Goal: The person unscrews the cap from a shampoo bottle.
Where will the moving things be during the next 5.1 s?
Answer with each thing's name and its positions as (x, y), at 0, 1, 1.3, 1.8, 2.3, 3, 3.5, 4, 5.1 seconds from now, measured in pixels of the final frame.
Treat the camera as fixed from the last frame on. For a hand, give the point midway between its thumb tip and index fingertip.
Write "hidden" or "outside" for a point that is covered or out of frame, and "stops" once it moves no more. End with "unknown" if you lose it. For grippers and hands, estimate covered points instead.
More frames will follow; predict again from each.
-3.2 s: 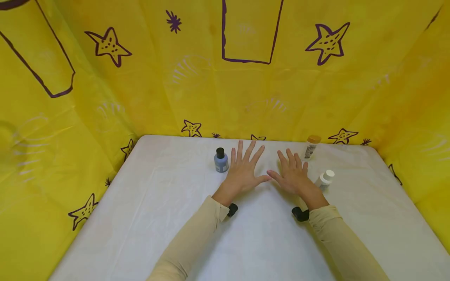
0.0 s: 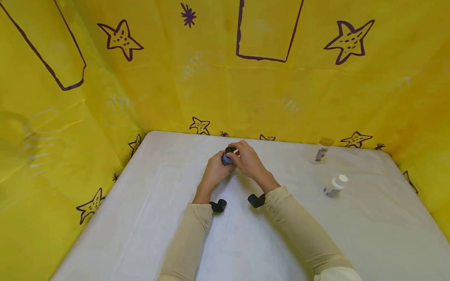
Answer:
small blue bottle: (227, 159) (241, 161) (251, 165) (259, 167) (260, 166) (264, 173) stops
black bottle cap: (230, 151) (246, 153) (255, 156) (264, 158) (265, 157) (269, 164) stops
left hand: (230, 159) (247, 162) (256, 166) (264, 169) (265, 169) (266, 176) (269, 177) (268, 174) (267, 172)
right hand: (224, 151) (241, 154) (250, 157) (257, 160) (259, 159) (262, 168) (263, 163) stops

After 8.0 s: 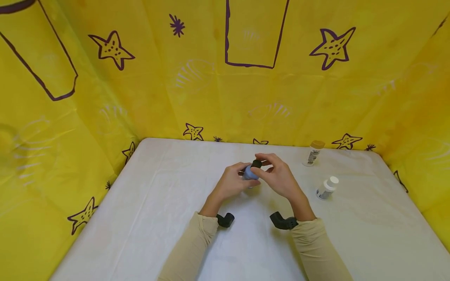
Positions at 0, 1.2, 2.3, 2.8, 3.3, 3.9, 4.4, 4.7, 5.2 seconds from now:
small blue bottle: (250, 173) (250, 174) (251, 174) (250, 175) (250, 175) (249, 175) (250, 174) (246, 170) (231, 158)
left hand: (256, 176) (255, 176) (256, 177) (256, 177) (256, 177) (257, 177) (255, 177) (251, 171) (233, 157)

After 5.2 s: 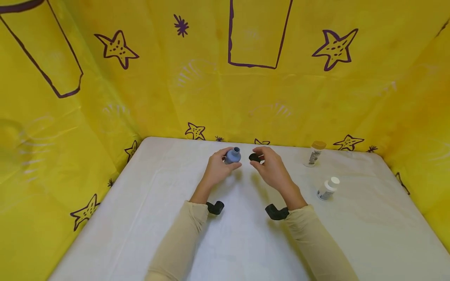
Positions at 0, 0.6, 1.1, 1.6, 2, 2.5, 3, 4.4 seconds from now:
small blue bottle: (233, 157) (211, 150) (206, 152) (205, 153) (206, 153) (209, 155) stops
black bottle cap: (255, 158) (238, 154) (227, 157) (224, 159) stops
left hand: (235, 156) (214, 149) (208, 151) (208, 152) (207, 152) (207, 146) (217, 144) (307, 168)
right hand: (250, 157) (234, 155) (223, 157) (220, 160) (220, 161) (222, 160) (245, 156) (325, 167)

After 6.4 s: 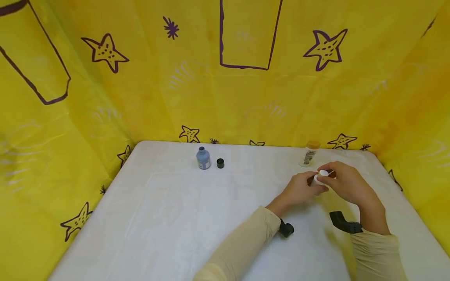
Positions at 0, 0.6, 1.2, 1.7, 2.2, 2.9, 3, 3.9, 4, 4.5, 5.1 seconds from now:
small white bottle with white cap: (319, 179) (298, 165) (278, 158) (274, 163) (273, 165) (272, 166) (271, 165) stops
left hand: (325, 186) (305, 170) (285, 162) (281, 168) (280, 171) (279, 172) (278, 171) (276, 171) stops
right hand: (316, 176) (296, 158) (277, 152) (273, 158) (273, 162) (271, 161) (271, 160) stops

